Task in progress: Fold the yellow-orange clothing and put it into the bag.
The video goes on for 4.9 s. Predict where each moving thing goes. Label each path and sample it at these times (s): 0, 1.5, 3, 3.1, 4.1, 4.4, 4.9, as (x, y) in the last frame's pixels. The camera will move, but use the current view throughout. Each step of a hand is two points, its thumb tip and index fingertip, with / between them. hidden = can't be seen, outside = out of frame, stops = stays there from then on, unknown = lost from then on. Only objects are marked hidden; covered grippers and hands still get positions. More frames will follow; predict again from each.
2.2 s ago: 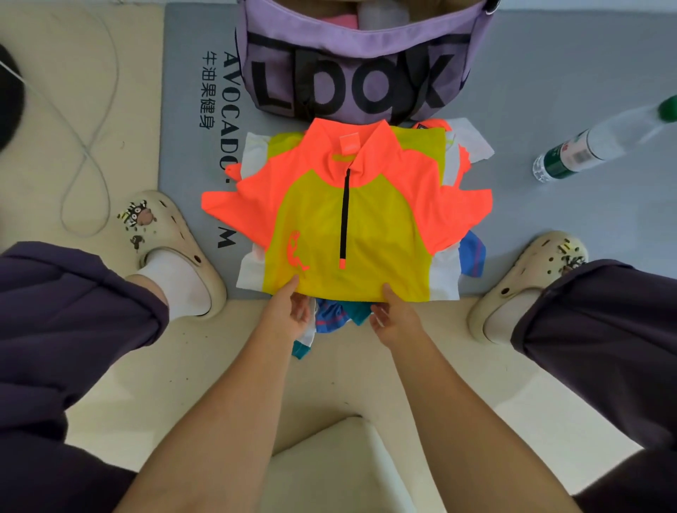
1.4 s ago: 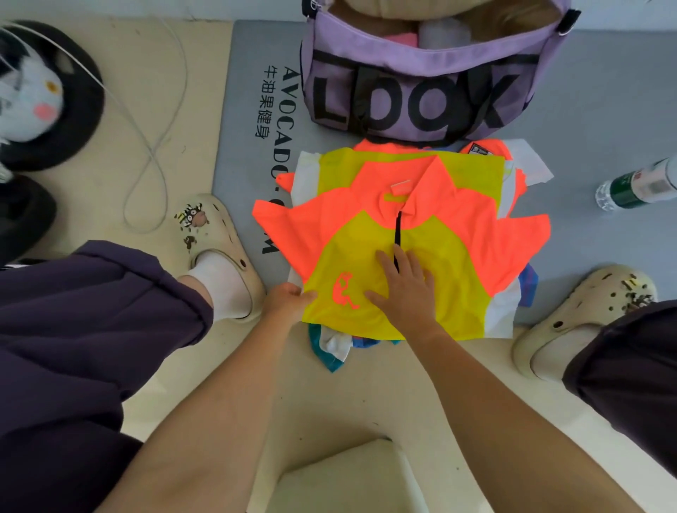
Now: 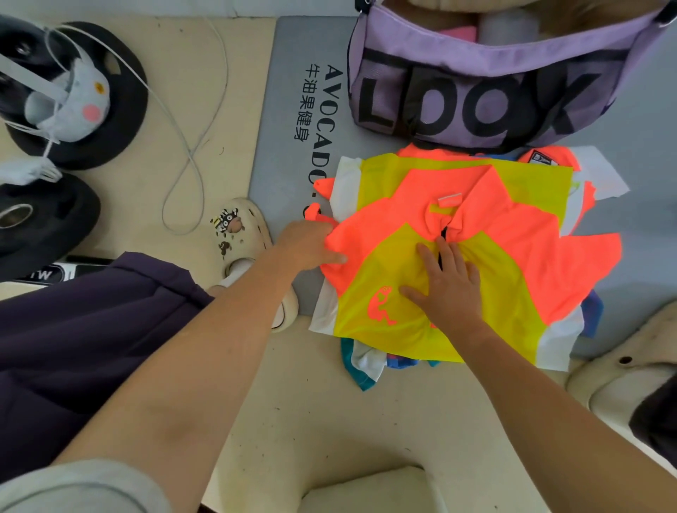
left hand: (345, 256)/(323, 249) (376, 229)/(371, 225) (494, 300)/(494, 246) (500, 299)/(496, 243) (509, 296)/(499, 283) (481, 287)/(478, 263) (479, 282)/(476, 276)
right hand: (403, 285)/(424, 245) (449, 279)/(454, 273) (530, 258)/(562, 263) (549, 264)/(589, 269) (582, 253)/(568, 257) (560, 259)/(556, 248) (566, 244)/(580, 253)

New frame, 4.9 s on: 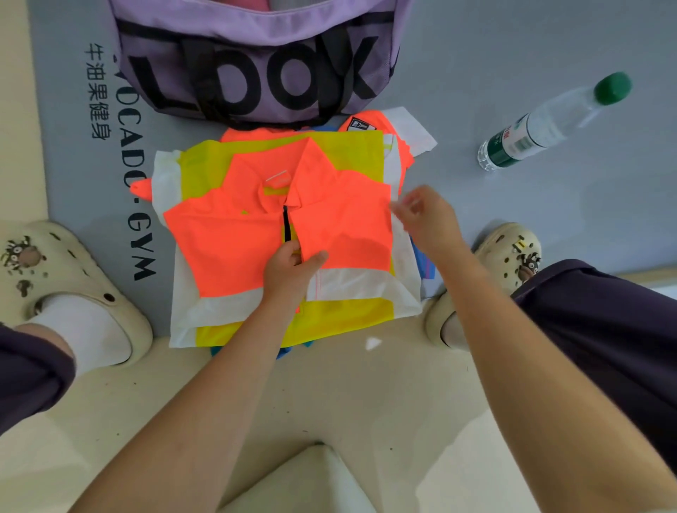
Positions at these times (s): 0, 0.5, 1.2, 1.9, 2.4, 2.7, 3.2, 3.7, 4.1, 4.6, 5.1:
yellow and orange zip shirt: (288, 238) (291, 233) (284, 240) (276, 238) (239, 241) (220, 258) (225, 248) (234, 245) (240, 246) (243, 255) (244, 239)
left hand: (324, 255)/(319, 251) (305, 252)/(292, 255) (395, 275)/(377, 278) (329, 245)/(325, 260) (271, 257)/(268, 256) (183, 273)/(180, 277) (188, 260)/(179, 271) (202, 270)/(194, 265) (218, 298)/(208, 300) (183, 216)/(173, 217) (152, 174)/(148, 172)
right hand: (387, 202)/(401, 207) (385, 269)/(411, 267) (368, 304)/(361, 295) (360, 189)/(376, 201) (251, 171)/(269, 173) (167, 204)/(182, 198) (264, 192)/(273, 198) (272, 224)/(291, 231) (284, 261)/(302, 265) (271, 183)/(290, 188) (277, 157)/(291, 164)

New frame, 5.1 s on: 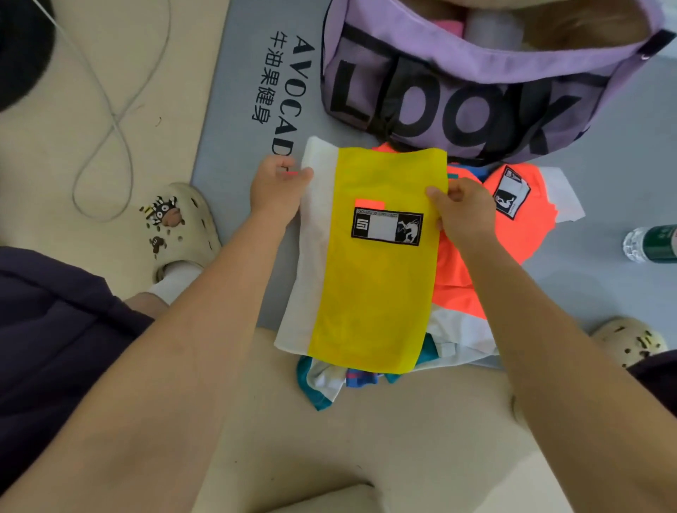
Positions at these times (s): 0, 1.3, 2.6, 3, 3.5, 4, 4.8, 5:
yellow and orange zip shirt: (367, 257) (365, 260) (358, 258) (367, 254) (408, 266) (406, 246) stops
left hand: (306, 170)/(300, 167) (335, 256)/(325, 251) (314, 254)/(316, 225) (315, 230)/(315, 226) (360, 195)/(366, 187) (362, 243)/(353, 240) (372, 282)/(375, 293) (370, 296)/(363, 295)
right hand: (429, 187)/(437, 197) (407, 262)/(433, 280) (419, 267)/(417, 231) (432, 248)/(431, 227) (490, 204)/(482, 202) (454, 255)/(462, 256) (429, 302)/(428, 313) (435, 309)/(438, 322)

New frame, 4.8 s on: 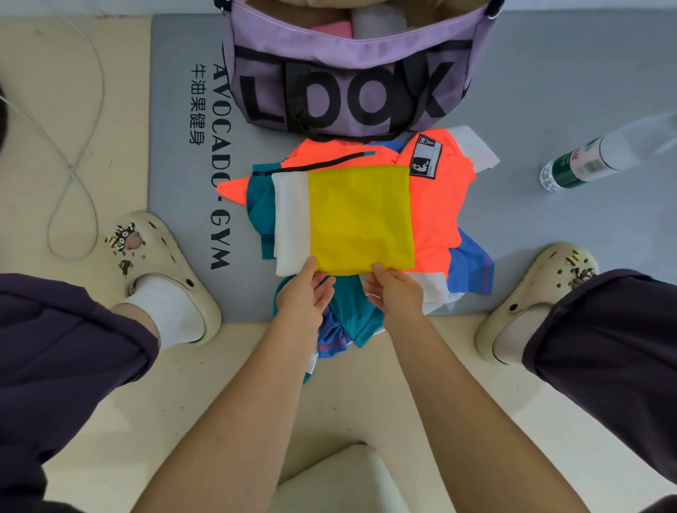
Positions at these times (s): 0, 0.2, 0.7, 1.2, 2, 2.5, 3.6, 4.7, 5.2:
yellow and orange zip shirt: (345, 220) (345, 225) (344, 222) (339, 215) (336, 218) (338, 218) (363, 194) (360, 30) (351, 49)
left hand: (317, 258)/(325, 268) (319, 270)/(317, 274) (315, 260)/(315, 266) (304, 247)/(297, 252) (296, 260)/(291, 268) (301, 215)/(273, 221) (321, 197)/(315, 198) (320, 36)/(306, 36) (305, 56)/(290, 59)
right hand: (372, 265)/(373, 275) (380, 271)/(385, 281) (396, 243)/(412, 253) (390, 242)/(393, 244) (381, 246)/(403, 266) (381, 211)/(401, 220) (413, 174)/(410, 178) (404, 20)/(418, 31) (385, 45)/(397, 61)

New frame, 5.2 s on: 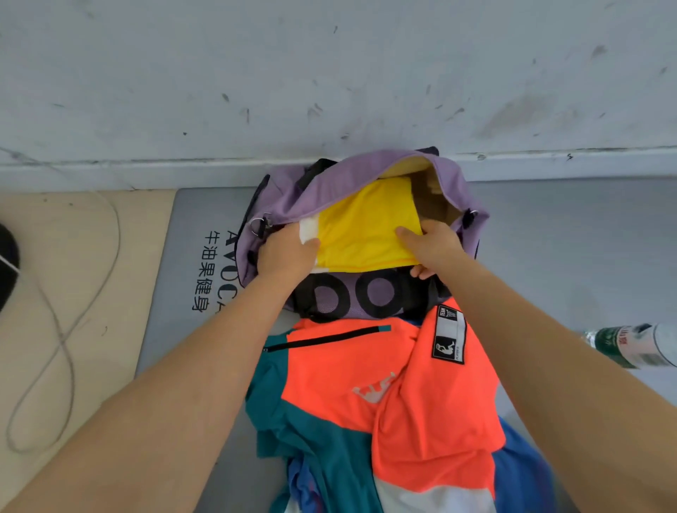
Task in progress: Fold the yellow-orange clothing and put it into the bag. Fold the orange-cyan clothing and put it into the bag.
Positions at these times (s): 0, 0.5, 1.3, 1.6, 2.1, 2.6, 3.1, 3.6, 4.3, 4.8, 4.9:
yellow and orange zip shirt: (362, 227) (364, 211) (364, 211) (364, 211) hidden hidden hidden hidden hidden hidden hidden
orange and teal zip shirt: (381, 402) (381, 402) (386, 416) (375, 477) hidden hidden hidden hidden hidden hidden hidden
left hand: (316, 236)/(301, 234) (326, 243)/(302, 222) (442, 411)/(418, 391) (401, 412)/(402, 407) unknown
right hand: (396, 227)/(408, 235) (432, 233)/(444, 237) (447, 421)/(470, 447) (432, 454)/(444, 463) unknown

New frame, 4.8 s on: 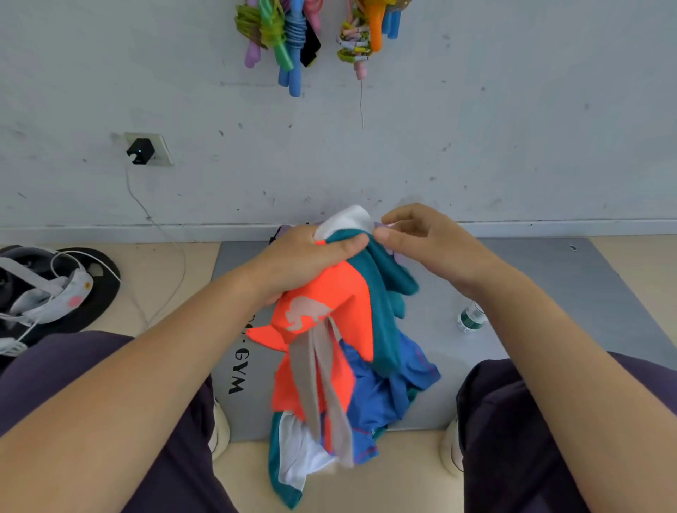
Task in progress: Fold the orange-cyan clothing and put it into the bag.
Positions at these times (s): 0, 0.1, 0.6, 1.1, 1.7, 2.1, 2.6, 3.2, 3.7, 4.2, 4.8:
orange and teal zip shirt: (333, 317) (311, 310) (349, 268) (358, 258) (338, 285) (358, 312) (334, 291) (365, 302) (324, 318) (367, 325) (361, 316)
left hand: (369, 236)/(369, 243) (353, 210)/(358, 230) (349, 218)/(352, 225) (338, 209)/(343, 220) (339, 194)/(362, 221) (352, 217)/(349, 236) (381, 276)/(393, 244) (367, 240)/(375, 245) (367, 257)/(374, 251) (339, 307)/(330, 297) (303, 223)/(315, 219)
right hand: (373, 231)/(378, 227) (371, 247)/(365, 254) (385, 212)/(367, 206) (421, 190)/(393, 184) (351, 252)/(341, 224) (380, 211)/(373, 242) (358, 228)/(342, 246) (374, 232)/(360, 224) (366, 245)/(364, 221) (404, 219)/(384, 220) (418, 233)/(408, 223)

